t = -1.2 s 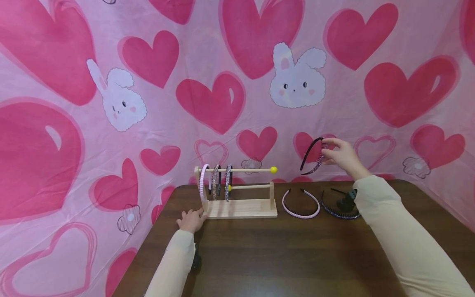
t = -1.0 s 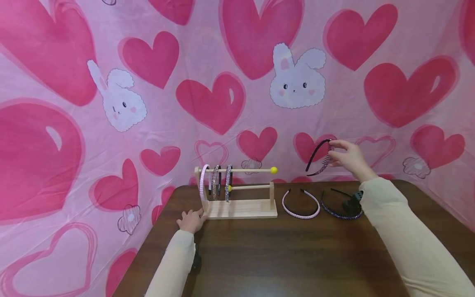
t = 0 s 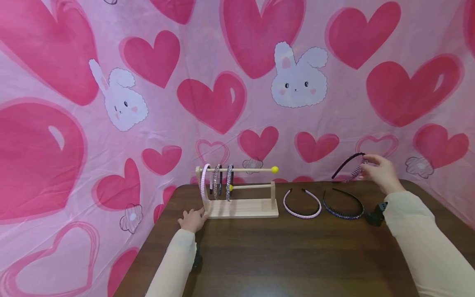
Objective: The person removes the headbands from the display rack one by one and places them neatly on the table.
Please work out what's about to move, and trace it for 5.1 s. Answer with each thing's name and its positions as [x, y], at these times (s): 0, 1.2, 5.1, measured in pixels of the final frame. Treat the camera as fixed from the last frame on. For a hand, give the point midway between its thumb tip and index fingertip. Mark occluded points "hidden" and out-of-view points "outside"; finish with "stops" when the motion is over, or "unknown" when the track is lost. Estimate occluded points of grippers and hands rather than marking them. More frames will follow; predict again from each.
black toothed headband with pink rhinestones: [350, 167] [385, 184] [383, 203]
right hand: [365, 160] [396, 183] [404, 198]

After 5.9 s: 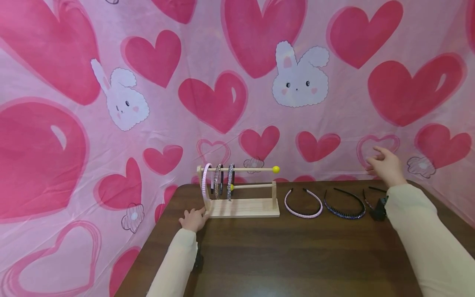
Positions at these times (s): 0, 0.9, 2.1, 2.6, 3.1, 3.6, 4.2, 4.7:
right hand: [374, 151] [325, 131] [260, 136] [243, 149] [234, 160] [228, 168] [225, 172] [228, 172]

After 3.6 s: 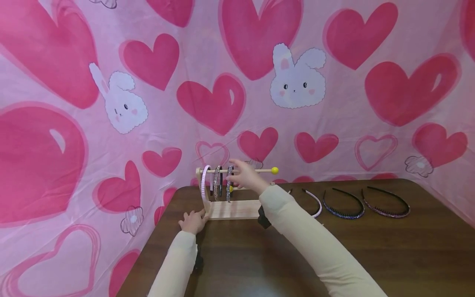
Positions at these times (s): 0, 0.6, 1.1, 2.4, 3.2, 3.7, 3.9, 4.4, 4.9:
black toothed headband with silver rhinestones: [230, 183] [230, 183] [231, 183] [243, 169] [261, 161] [278, 160] [284, 160] [296, 164] [303, 174]
right hand: [226, 169] [224, 174] [227, 173] [244, 159] [267, 152] [285, 150] [292, 149] [305, 154] [314, 165]

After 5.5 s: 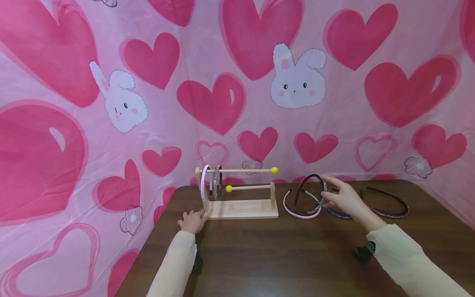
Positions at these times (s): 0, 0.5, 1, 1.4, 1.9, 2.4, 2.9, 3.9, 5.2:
black toothed headband with silver rhinestones: [312, 195] [317, 210] [320, 218] [320, 226] [317, 233] [319, 234] [323, 241] [320, 247] [318, 248]
right hand: [323, 185] [329, 201] [334, 210] [335, 221] [336, 236] [340, 246] [341, 254] [323, 265] [319, 234]

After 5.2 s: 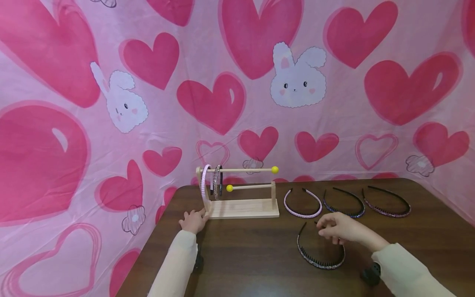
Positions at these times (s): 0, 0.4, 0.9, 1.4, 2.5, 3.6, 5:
right hand: [320, 233] [316, 206] [309, 182] [296, 166] [256, 155] [225, 165] [214, 174]

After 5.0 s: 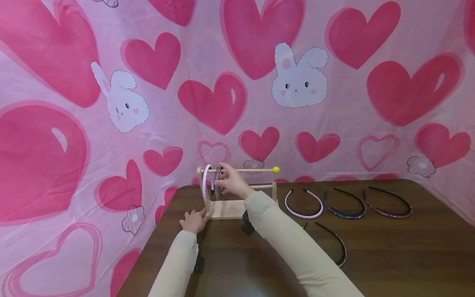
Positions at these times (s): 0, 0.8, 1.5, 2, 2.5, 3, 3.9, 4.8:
black toothed headband with champagne rhinestones: [219, 181] [220, 182] [224, 176] [230, 170] [240, 164] [252, 162] [277, 161] [299, 163]
right hand: [215, 174] [216, 175] [222, 168] [231, 161] [242, 157] [257, 153] [284, 151] [305, 152]

